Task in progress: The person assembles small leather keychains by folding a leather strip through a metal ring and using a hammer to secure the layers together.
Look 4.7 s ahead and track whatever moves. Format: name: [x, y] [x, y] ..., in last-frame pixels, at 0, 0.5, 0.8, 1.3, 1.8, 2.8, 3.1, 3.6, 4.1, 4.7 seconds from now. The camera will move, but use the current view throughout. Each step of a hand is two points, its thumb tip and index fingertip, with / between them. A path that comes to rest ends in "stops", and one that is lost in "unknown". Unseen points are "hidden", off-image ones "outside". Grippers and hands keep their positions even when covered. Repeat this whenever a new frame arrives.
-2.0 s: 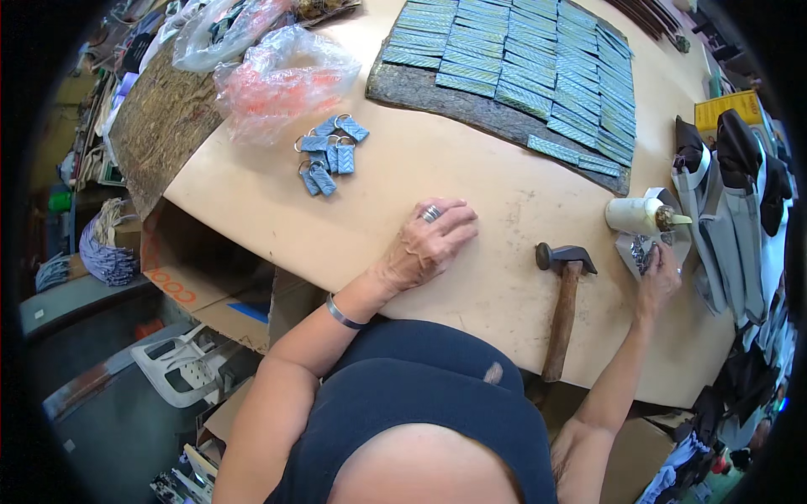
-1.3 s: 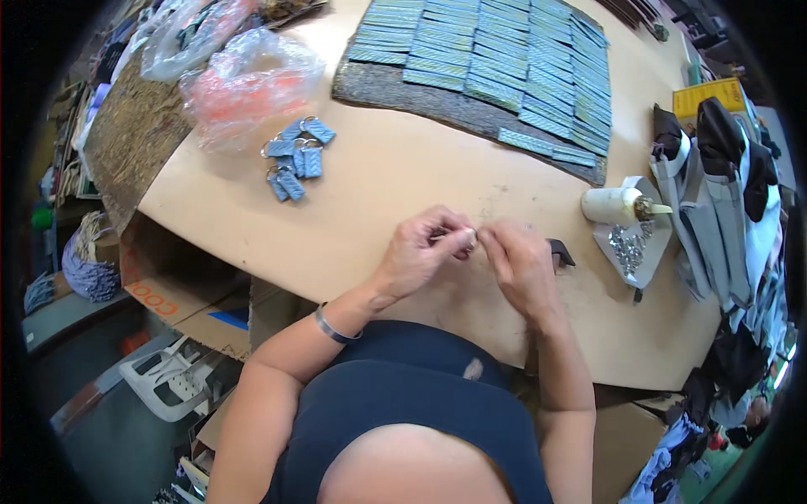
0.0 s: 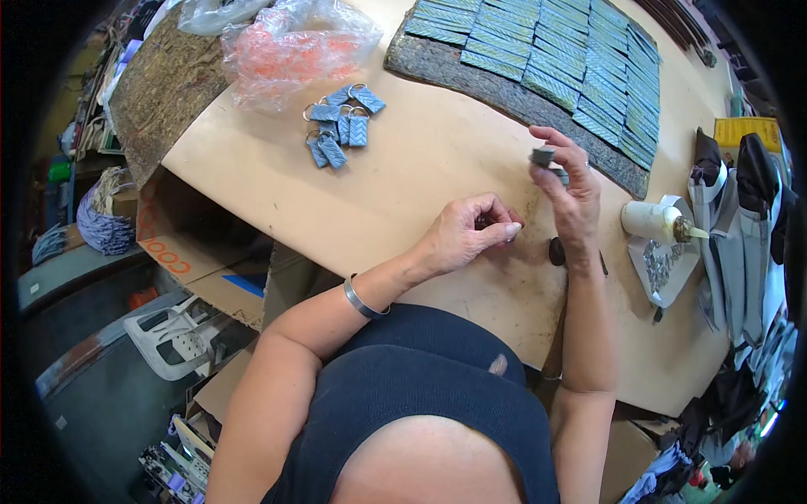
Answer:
blue patterned leather strip: [545, 156] [570, 167] [619, 203] [542, 238] [535, 243] [518, 249] [515, 252] [510, 252] [515, 257] [531, 255]
blue patterned leather strip: [560, 176] [515, 208] stops
metal key ring: [512, 234] [519, 231] [519, 219] [506, 199] [506, 219] [517, 247] [514, 248] [513, 253] [513, 250] [508, 242]
left hand: [511, 228]/[507, 230] [521, 227]/[513, 232] [521, 212]/[517, 217] [503, 188]/[505, 190] [498, 200]/[501, 207] [505, 220]/[517, 237] [506, 231]/[510, 238] [509, 238]/[510, 243] [506, 247]/[509, 244] [519, 258]/[500, 241]
right hand: [536, 166]/[536, 152] [578, 168]/[573, 152] [633, 211]/[636, 185] [543, 239]/[532, 215] [548, 254]/[541, 225] [538, 253]/[530, 238] [533, 254]/[523, 240] [524, 257]/[519, 246] [524, 258]/[522, 250] [550, 263]/[544, 241]

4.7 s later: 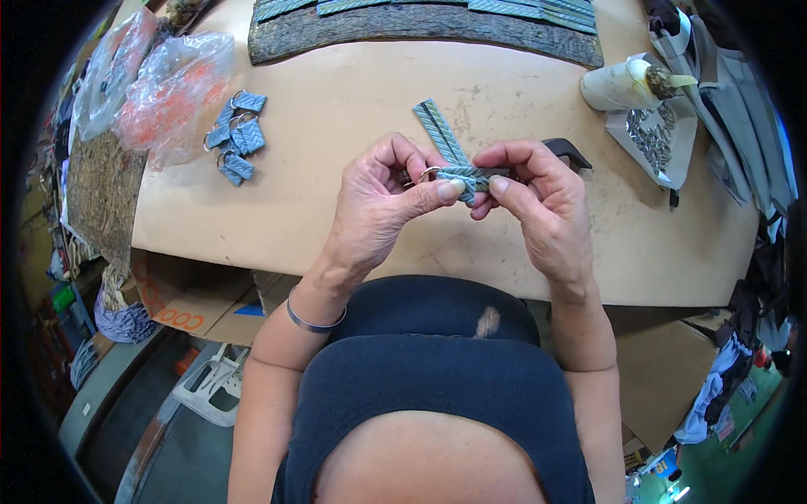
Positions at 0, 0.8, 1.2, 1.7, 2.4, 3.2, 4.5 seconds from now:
blue patterned leather strip: [467, 179] [465, 185] [472, 178] [474, 181] [477, 184] [464, 191] [463, 201]
metal key ring: [430, 175] [437, 181] [428, 169] [430, 176] [430, 180] [426, 193] [426, 200]
left hand: [451, 188]/[420, 178] [449, 185]/[426, 180] [444, 175]/[424, 163] [449, 180]/[434, 159] [455, 181]/[439, 159] [457, 195]/[416, 174] [458, 205]/[412, 182]
right hand: [497, 180]/[479, 156] [482, 186]/[478, 178] [502, 186]/[499, 156] [504, 188]/[500, 160] [474, 197]/[480, 159] [498, 193]/[472, 169] [484, 191]/[479, 201]

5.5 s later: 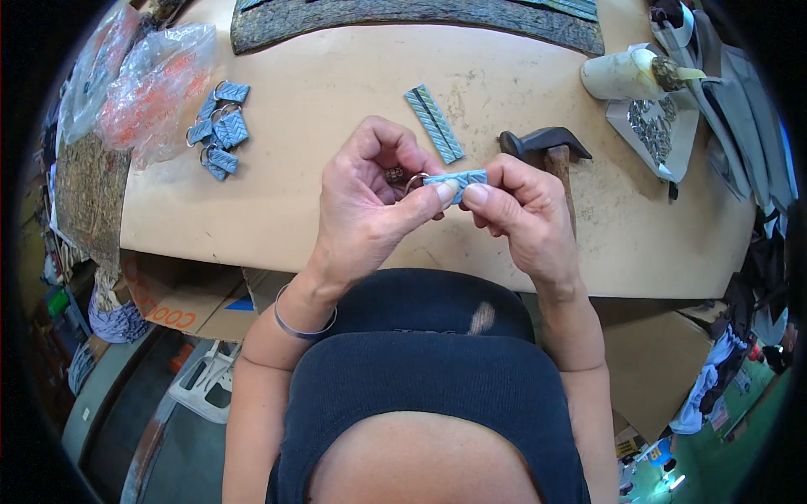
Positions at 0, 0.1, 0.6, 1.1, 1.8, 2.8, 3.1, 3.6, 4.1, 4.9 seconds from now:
wooden-handled hammer: [561, 176] [561, 176] [556, 194] [436, 135] [417, 136] [553, 149] [576, 192] [567, 196] stops
blue patterned leather strip: [456, 185] [459, 185] [359, 124] [354, 123] [345, 123] [341, 116] [216, 127] hidden hidden hidden
metal key ring: hidden hidden hidden hidden hidden hidden hidden hidden [556, 158] [373, 153]
left hand: [447, 185]/[416, 160] [444, 183]/[427, 160] [344, 134]/[339, 121] [340, 140]/[330, 128] [336, 143]/[329, 126] [334, 127]/[324, 110] [227, 125]/[217, 113] [428, 144]/[433, 125] [499, 182]/[504, 167] [366, 149]/[371, 149]
right hand: [470, 190]/[460, 196] [475, 191]/[473, 190] [536, 227]/[565, 183] [470, 162]/[433, 124] [456, 149]/[392, 111] [543, 175]/[554, 122] [587, 198]/[595, 167] [645, 131]/[648, 126] [572, 159]/[575, 153] [455, 133]/[460, 117]

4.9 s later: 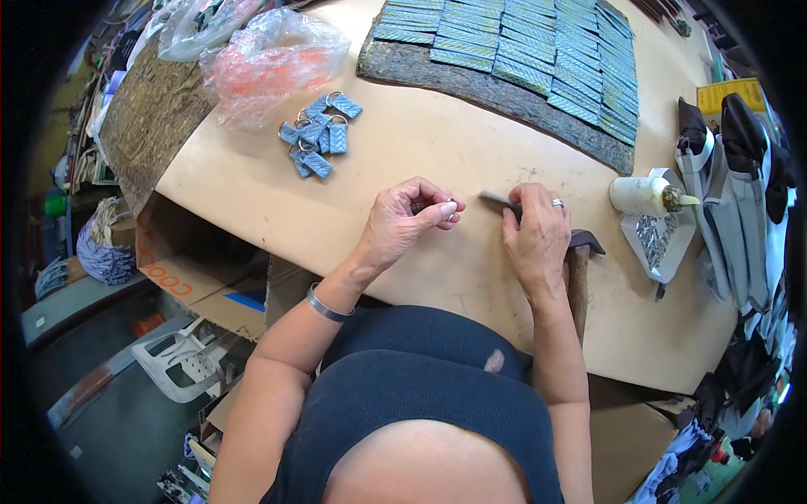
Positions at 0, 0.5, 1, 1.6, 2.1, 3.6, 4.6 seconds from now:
blue patterned leather strip: [502, 203] [498, 229] [489, 238] [481, 242] [474, 245] [500, 237] [503, 246]
metal key ring: [450, 208] [461, 216] [475, 225] [476, 237] [482, 245] [481, 236] [475, 236]
left hand: [447, 203]/[449, 204] [451, 204]/[452, 202] [471, 225]/[472, 213] [468, 219]/[481, 224] [476, 238]/[479, 231] [490, 239]/[485, 218] [489, 241]/[482, 222]
right hand: [508, 212]/[517, 201] [514, 246]/[508, 216] [511, 250]/[504, 232] [503, 252]/[497, 232] [498, 253]/[491, 237] [505, 254]/[513, 248] [524, 254]/[531, 234]

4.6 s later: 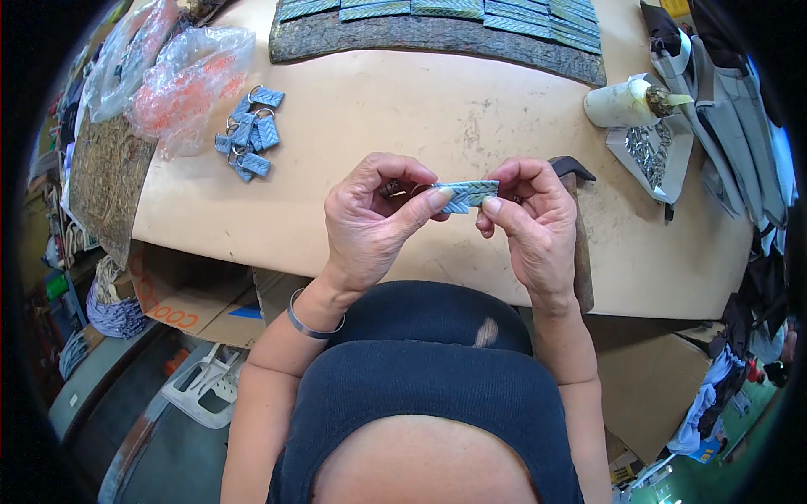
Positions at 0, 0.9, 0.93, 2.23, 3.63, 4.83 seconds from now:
wooden-handled hammer: [577, 220] [577, 220] [577, 220] [577, 220] [577, 220] [487, 200]
blue patterned leather strip: [465, 195] [467, 194] [468, 195] [459, 215] [461, 202] [427, 169]
metal key ring: [422, 192] [419, 193] [419, 194] [422, 215] [427, 200] hidden
left hand: [440, 193]/[427, 173] [450, 197]/[440, 177] [450, 197]/[440, 178] [454, 215]/[443, 203] [452, 201]/[443, 192] [419, 184]/[411, 178]
right hand: [489, 199]/[494, 174] [507, 183]/[477, 171] [513, 181]/[477, 174] [479, 205]/[465, 204] [473, 213]/[483, 198] [494, 210]/[480, 178]

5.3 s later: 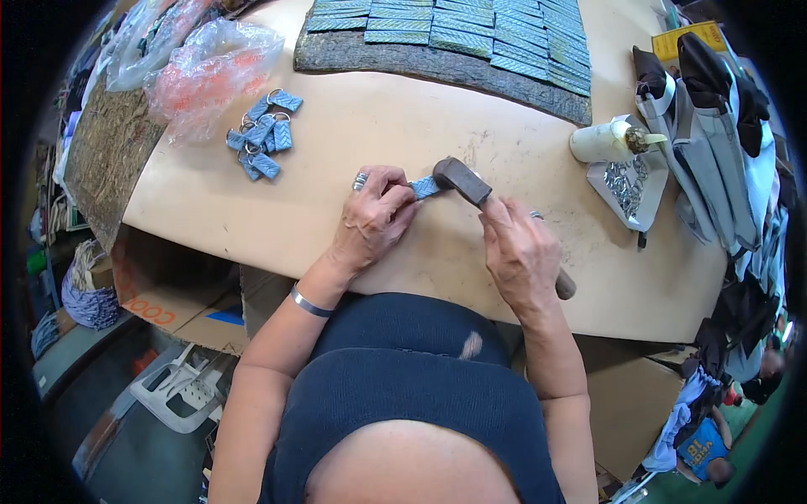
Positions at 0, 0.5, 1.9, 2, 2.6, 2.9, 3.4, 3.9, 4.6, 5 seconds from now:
wooden-handled hammer: [492, 212] [482, 217] [538, 221] [538, 221] [538, 220] [539, 221] [531, 222] [527, 230] stops
blue patterned leather strip: [424, 188] [415, 186] [315, 142] [315, 142] [315, 142] [315, 142] [315, 142] [306, 123] hidden hidden
metal key ring: hidden hidden hidden hidden hidden hidden hidden hidden [645, 192] [459, 152]
clear plastic bag with red print: [214, 77] [214, 77] [214, 77] [201, 68] [196, 69] [197, 90] [209, 70] [204, 80] stops
left hand: [411, 203]/[409, 195] [408, 199]/[408, 194] [265, 113]/[258, 94] [257, 83]/[252, 68] [237, 71]/[243, 60] [280, 120]/[277, 93] [270, 68]/[267, 46] [304, 142]/[307, 109] [429, 123]/[440, 107] [431, 152]/[437, 153]
right hand: [495, 221]/[484, 187] [487, 224]/[465, 190] [531, 221]/[542, 186] [533, 220]/[543, 185] [532, 212]/[542, 189] [532, 212]/[542, 194] [522, 212]/[540, 200] [636, 192]/[641, 184] [644, 192]/[645, 189] [468, 158]/[470, 150]

